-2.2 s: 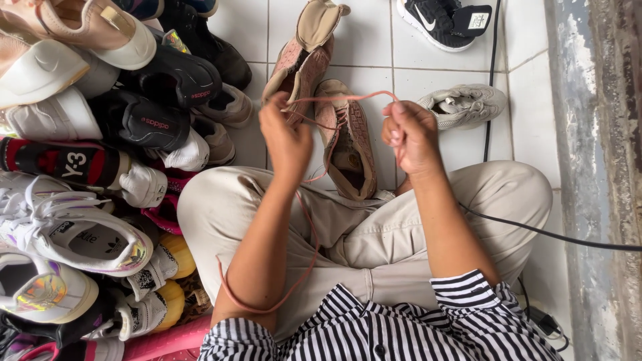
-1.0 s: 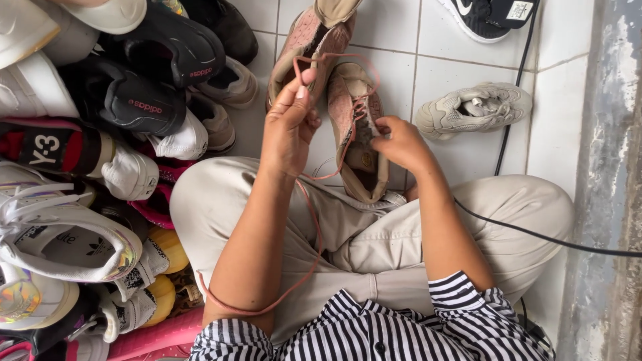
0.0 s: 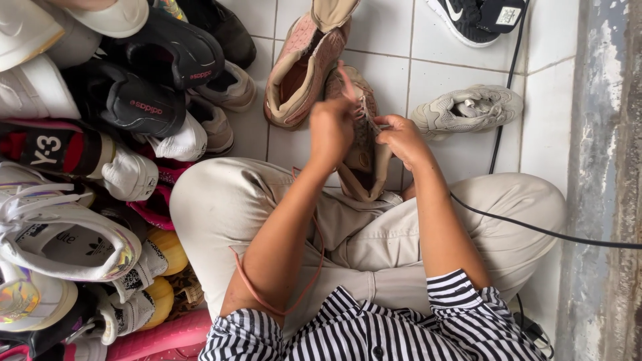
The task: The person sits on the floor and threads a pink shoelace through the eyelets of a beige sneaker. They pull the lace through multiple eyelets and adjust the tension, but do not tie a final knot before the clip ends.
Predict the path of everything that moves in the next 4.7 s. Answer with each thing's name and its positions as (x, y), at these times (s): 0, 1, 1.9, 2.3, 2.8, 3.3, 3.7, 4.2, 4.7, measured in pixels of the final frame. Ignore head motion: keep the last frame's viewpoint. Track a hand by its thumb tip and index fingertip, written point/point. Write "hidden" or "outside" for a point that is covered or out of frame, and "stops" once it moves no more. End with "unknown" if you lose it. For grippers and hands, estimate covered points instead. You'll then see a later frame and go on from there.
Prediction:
left hand: (350, 114)/(358, 111) (364, 106)/(363, 110) (356, 104)/(354, 105) (358, 104)/(356, 105) (356, 103)/(354, 105) (355, 104)/(353, 106) (357, 109)/(354, 108) (359, 115)/(359, 111) (363, 114)/(359, 109)

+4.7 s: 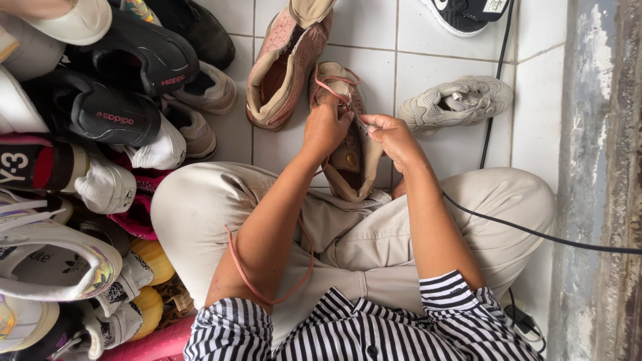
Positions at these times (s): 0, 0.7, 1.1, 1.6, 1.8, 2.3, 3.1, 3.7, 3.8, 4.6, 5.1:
pink shoelace: (338, 97) (333, 105) (331, 104) (350, 114) (354, 122) (363, 157) (340, 180) (340, 165) (339, 176) (382, 143) (368, 115)
left hand: (350, 113)/(346, 107) (353, 120)/(343, 125) (352, 124)/(350, 129) (376, 165)/(370, 166) (394, 203)/(385, 198) outside/(441, 353) (326, 159)/(310, 158) (342, 193)/(333, 190) (331, 181)/(333, 175) (384, 179)/(370, 191) (279, 109)/(295, 107)
right hand: (369, 129)/(363, 115) (366, 127)/(358, 114) (366, 127)/(359, 115) (359, 121)/(353, 114) (364, 111)/(358, 118) (356, 158)/(375, 154) (322, 271)/(321, 268) (337, 266)/(320, 260) (355, 225)/(343, 216) (402, 127)/(428, 76) (434, 104)/(489, 74)

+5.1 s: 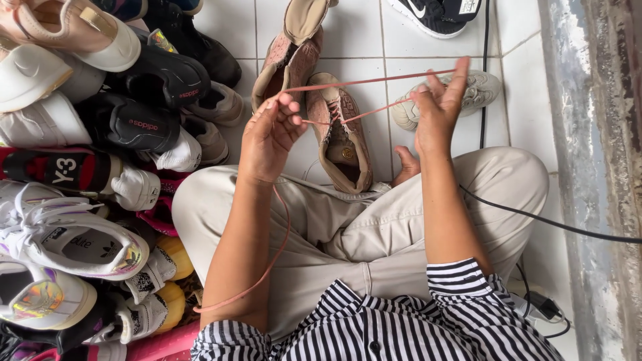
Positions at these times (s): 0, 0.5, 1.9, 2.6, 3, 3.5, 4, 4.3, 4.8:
beige and pink sneaker: (339, 132) (336, 129) (331, 117) (332, 122) stops
pink shoelace: (356, 105) (327, 115) (320, 112) (322, 114) (322, 109) (330, 103) stops
left hand: (275, 103)/(289, 100) (313, 117)/(324, 120) (316, 141)/(317, 134) (318, 136)/(320, 133) (309, 114)/(311, 121) (324, 104)/(321, 104) (317, 129)/(318, 128) (310, 127)/(315, 124) (311, 124)/(315, 123)
right hand: (418, 92)/(464, 59) (347, 159)/(342, 154) (329, 150)/(329, 149) (330, 148)/(331, 152) (325, 153)/(320, 147) (339, 107)/(339, 107) (334, 112)/(339, 112) (327, 108)/(334, 111) (328, 111)/(333, 116)

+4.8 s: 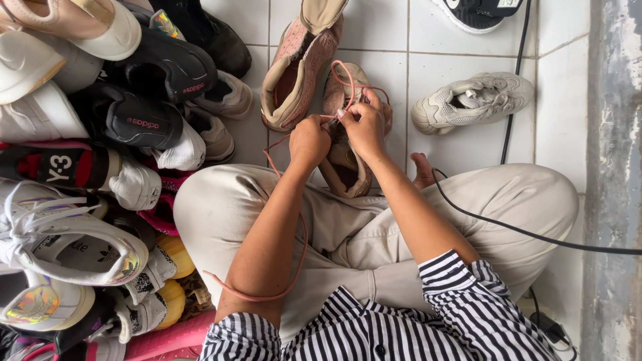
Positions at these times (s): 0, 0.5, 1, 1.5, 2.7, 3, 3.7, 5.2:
pink shoelace: (346, 108) (343, 110) (342, 110) (340, 112) (340, 113) (341, 115) (334, 143) (343, 172)
left hand: (322, 125)/(327, 123) (324, 126)/(329, 123) (326, 125)/(329, 123) (328, 128)/(332, 124) (330, 128)/(333, 126) (332, 128)/(334, 125) (332, 132)/(333, 129) (346, 221)/(341, 218)
right hand: (341, 112)/(346, 117) (340, 117)/(345, 118) (338, 117)/(341, 118) (338, 119)/(344, 121) (343, 125)/(343, 125) (338, 140)/(345, 134) (343, 209)/(345, 212) (360, 176)/(364, 178)

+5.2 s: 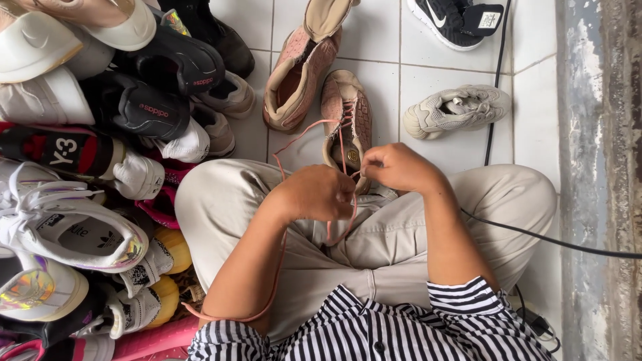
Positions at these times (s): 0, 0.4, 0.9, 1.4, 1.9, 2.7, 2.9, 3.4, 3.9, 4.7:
pink shoelace: (346, 165) (324, 192) (325, 188) (333, 160) (342, 139) (337, 131) (341, 127) (347, 109) stops
left hand: (350, 209)/(345, 207) (329, 177)/(327, 182) (305, 112)/(306, 122) (359, 148)/(360, 113) (322, 114)/(337, 107) (315, 104)/(317, 105) (336, 110)/(335, 112) (350, 119)/(351, 114) (344, 116)/(344, 113) (349, 122)/(350, 119)
right hand: (361, 170)/(364, 173) (334, 242)/(350, 236) (290, 261)/(287, 256) (357, 127)/(356, 126) (395, 99)/(398, 96) (349, 137)/(358, 128) (369, 135)/(365, 127) (370, 134)/(369, 126) (369, 135)/(367, 127) (368, 136)/(364, 128)

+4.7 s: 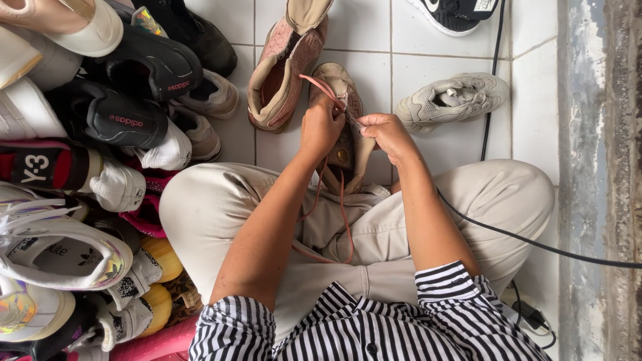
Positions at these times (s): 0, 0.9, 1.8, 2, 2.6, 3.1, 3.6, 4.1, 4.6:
pink shoelace: (337, 104) (337, 104) (335, 105) (339, 115) (366, 160) (341, 163) (340, 168) (337, 184) (331, 204)
left hand: (341, 115)/(342, 112) (342, 119)/(335, 100) (330, 111)/(327, 101) (317, 112)/(314, 94) (309, 115)/(307, 106) (310, 116)/(304, 112) (325, 142)/(307, 132) (318, 147)/(308, 137) (331, 146)/(313, 128)
right hand: (362, 129)/(357, 120) (357, 123)/(354, 128) (348, 122)/(348, 128) (358, 118)/(359, 126) (459, 183)/(446, 178) (342, 145)/(355, 140) (360, 137)/(361, 141) (328, 251)/(335, 253) (329, 184)/(331, 186)

